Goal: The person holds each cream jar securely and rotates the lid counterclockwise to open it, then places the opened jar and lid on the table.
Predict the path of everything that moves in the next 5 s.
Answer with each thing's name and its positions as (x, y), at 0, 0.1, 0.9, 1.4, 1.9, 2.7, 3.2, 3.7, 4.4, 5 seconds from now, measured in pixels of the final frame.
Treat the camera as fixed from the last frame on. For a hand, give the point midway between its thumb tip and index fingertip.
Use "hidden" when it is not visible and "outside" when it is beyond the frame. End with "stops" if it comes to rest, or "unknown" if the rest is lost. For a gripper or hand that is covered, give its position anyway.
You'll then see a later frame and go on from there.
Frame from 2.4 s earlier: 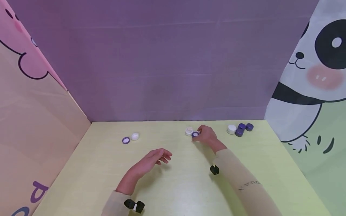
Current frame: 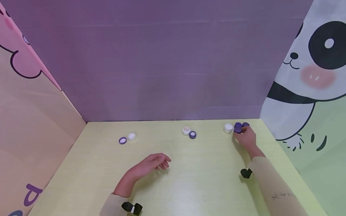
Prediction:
purple cream jar: (238, 131) (237, 131) (213, 136) (200, 144) (190, 155) (184, 159) (181, 157) stops
purple jar lid: (238, 128) (237, 128) (212, 133) (197, 142) (186, 154) (179, 158) (176, 155) stops
left hand: (163, 157) (164, 158) (168, 160) (173, 155) (177, 154) (176, 158) (174, 156) stops
right hand: (232, 131) (231, 131) (206, 136) (193, 145) (182, 155) (176, 159) (174, 156) stops

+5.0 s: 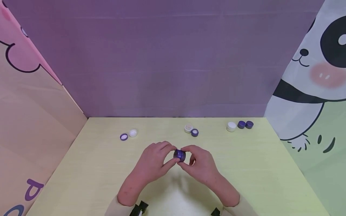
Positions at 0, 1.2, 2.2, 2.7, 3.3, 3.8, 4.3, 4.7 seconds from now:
purple jar lid: (177, 155) (176, 157) (173, 157) (163, 154) (151, 149) (138, 146) (124, 142) (118, 141)
left hand: (173, 154) (171, 156) (170, 157) (161, 153) (149, 149) (135, 146) (122, 141) (116, 140)

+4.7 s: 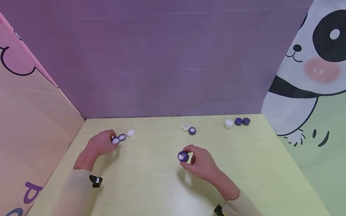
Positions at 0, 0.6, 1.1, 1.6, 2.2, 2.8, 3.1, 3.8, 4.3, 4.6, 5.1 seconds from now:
purple cream jar: (183, 157) (186, 158) (186, 158) (188, 157) (195, 145) (191, 138) (189, 136) (190, 133) stops
left hand: (114, 140) (113, 138) (113, 139) (113, 138) (120, 141) (140, 144) (151, 144) (159, 153) (159, 155) (159, 156) (156, 159)
right hand: (177, 157) (180, 159) (180, 159) (182, 158) (189, 145) (185, 137) (183, 136) (184, 135) (183, 136) (189, 135) (209, 129)

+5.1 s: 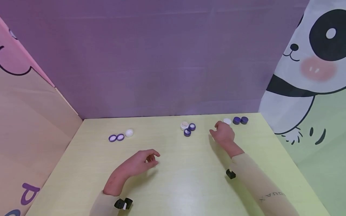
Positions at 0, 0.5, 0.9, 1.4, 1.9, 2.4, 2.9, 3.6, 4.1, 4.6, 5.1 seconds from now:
white cream jar: (228, 124) (228, 124) (227, 124) (227, 124) (225, 124) (217, 127) (199, 141) (181, 156) (178, 159) (177, 159) (175, 157)
white jar lid: (227, 121) (227, 121) (227, 121) (227, 121) (225, 121) (217, 124) (197, 138) (177, 154) (174, 158) (172, 159) (170, 156)
right hand: (208, 128) (221, 126) (220, 127) (219, 126) (219, 125) (211, 127) (193, 140) (175, 155) (171, 158) (169, 158) (167, 155)

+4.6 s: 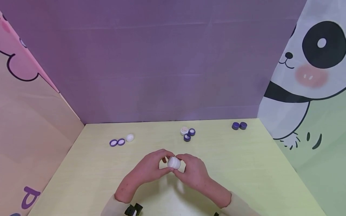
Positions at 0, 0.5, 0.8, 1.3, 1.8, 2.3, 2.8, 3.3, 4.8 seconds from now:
white cream jar: (177, 163) (175, 160) (175, 157) (177, 158) (180, 157) (179, 160) (178, 160) stops
white jar lid: (172, 163) (169, 160) (170, 157) (172, 157) (175, 156) (174, 159) (173, 160) (172, 160) (170, 162)

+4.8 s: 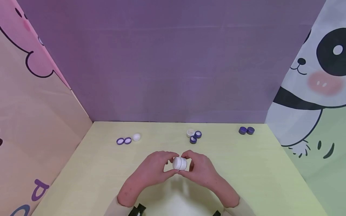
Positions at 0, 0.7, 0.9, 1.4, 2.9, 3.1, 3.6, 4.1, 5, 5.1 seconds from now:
white cream jar: (183, 164) (182, 162) (183, 160) (185, 159) (200, 164) (200, 165) (202, 164) (203, 163) (206, 147) (206, 145)
white jar lid: (177, 163) (167, 161) (162, 160) (156, 157) (124, 146) stops
left hand: (173, 164) (163, 162) (159, 160) (151, 157) (121, 145) (120, 145) (121, 146) (121, 145) (130, 144) (133, 145)
right hand: (175, 164) (176, 162) (176, 159) (179, 159) (193, 164) (194, 165) (195, 165) (196, 163) (199, 148) (199, 146)

